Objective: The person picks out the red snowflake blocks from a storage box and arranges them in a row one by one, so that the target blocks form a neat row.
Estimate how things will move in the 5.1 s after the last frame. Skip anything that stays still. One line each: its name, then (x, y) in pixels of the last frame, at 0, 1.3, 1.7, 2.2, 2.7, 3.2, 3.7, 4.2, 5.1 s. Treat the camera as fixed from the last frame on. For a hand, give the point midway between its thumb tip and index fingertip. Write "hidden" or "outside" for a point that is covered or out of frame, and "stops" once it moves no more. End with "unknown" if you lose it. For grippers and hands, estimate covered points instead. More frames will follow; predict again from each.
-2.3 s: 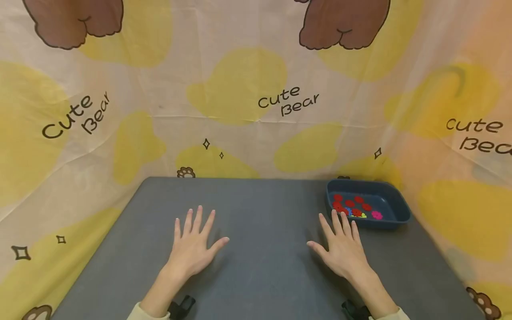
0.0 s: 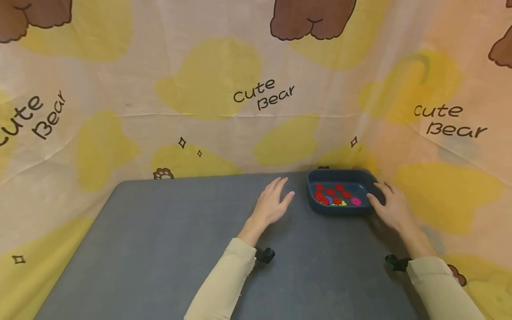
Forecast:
dark blue storage box: (345, 192) (344, 191) (337, 193) (328, 195) (312, 197) (295, 198) (272, 198) (251, 206) (225, 214)
red snowflake block: (337, 201) (335, 201) (329, 203) (321, 205) (306, 207) (289, 208) (268, 210) (247, 216) (222, 224)
red snowflake block: (346, 195) (346, 195) (339, 197) (331, 198) (317, 200) (300, 201) (279, 201) (260, 207) (235, 215)
red snowflake block: (340, 188) (338, 188) (332, 189) (324, 191) (310, 192) (294, 193) (274, 193) (255, 200) (230, 207)
left hand: (287, 186) (313, 191) (306, 192) (297, 195) (280, 199) (260, 202) (236, 203) (211, 210) (183, 219)
right hand: (370, 189) (373, 195) (368, 197) (359, 199) (344, 201) (326, 202) (303, 204) (283, 212) (256, 218)

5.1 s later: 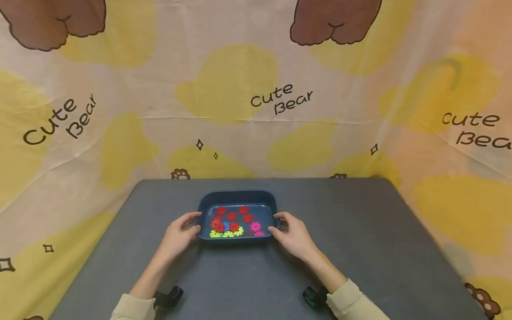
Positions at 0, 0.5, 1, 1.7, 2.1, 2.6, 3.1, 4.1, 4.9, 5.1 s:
red snowflake block: (234, 227) (227, 231) (227, 231) (227, 231) (227, 231) (226, 232) (225, 230) (226, 223) (256, 202) (267, 197)
red snowflake block: (248, 219) (238, 223) stops
right hand: (269, 224) (271, 219) (262, 210) (235, 212) (224, 219) (219, 226) (220, 231) (221, 226) (251, 205) (262, 200)

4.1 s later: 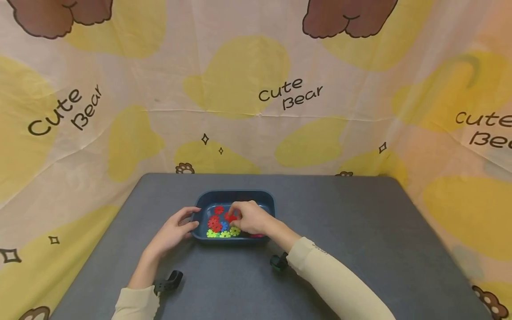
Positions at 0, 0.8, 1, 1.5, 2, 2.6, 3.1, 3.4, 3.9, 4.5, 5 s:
red snowflake block: (232, 219) (263, 199) (274, 194) (282, 198) (284, 206) stops
right hand: (226, 222) (257, 201) (268, 196) (277, 201) (278, 208) (283, 204) (272, 199) (262, 200) (245, 206) (237, 213) (233, 219)

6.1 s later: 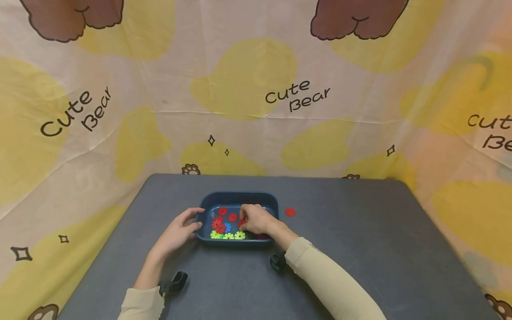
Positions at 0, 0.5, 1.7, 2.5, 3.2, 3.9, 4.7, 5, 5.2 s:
red snowflake block: (242, 223) (244, 216) (287, 204) (301, 208) stops
right hand: (236, 226) (238, 219) (283, 206) (297, 210) (296, 209) (297, 208) (270, 206) (257, 205) (251, 205)

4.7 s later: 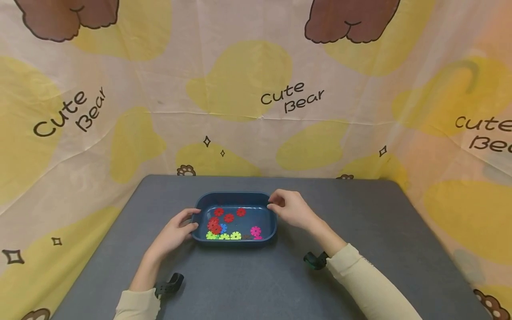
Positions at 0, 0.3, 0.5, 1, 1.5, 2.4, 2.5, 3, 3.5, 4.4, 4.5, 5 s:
red snowflake block: (241, 212) (241, 212) (241, 212) (241, 212) (240, 212) (239, 221) (240, 221) (240, 222) (245, 212) (274, 204) (279, 204) (298, 205)
right hand: (266, 206) (253, 205) (247, 205) (237, 207) (233, 209) (232, 223) (232, 224) (233, 225) (240, 213) (271, 203) (276, 203) (296, 204)

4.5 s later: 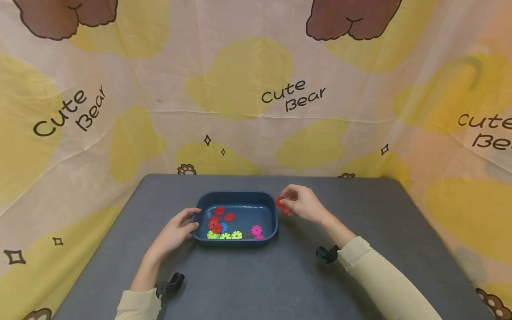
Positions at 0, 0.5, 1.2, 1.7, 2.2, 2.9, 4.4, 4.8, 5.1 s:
red snowflake block: (280, 203) (299, 204) (307, 210) stops
right hand: (277, 202) (297, 203) (304, 208) (305, 207) (295, 200) (271, 201) (220, 222) (213, 225) (211, 227)

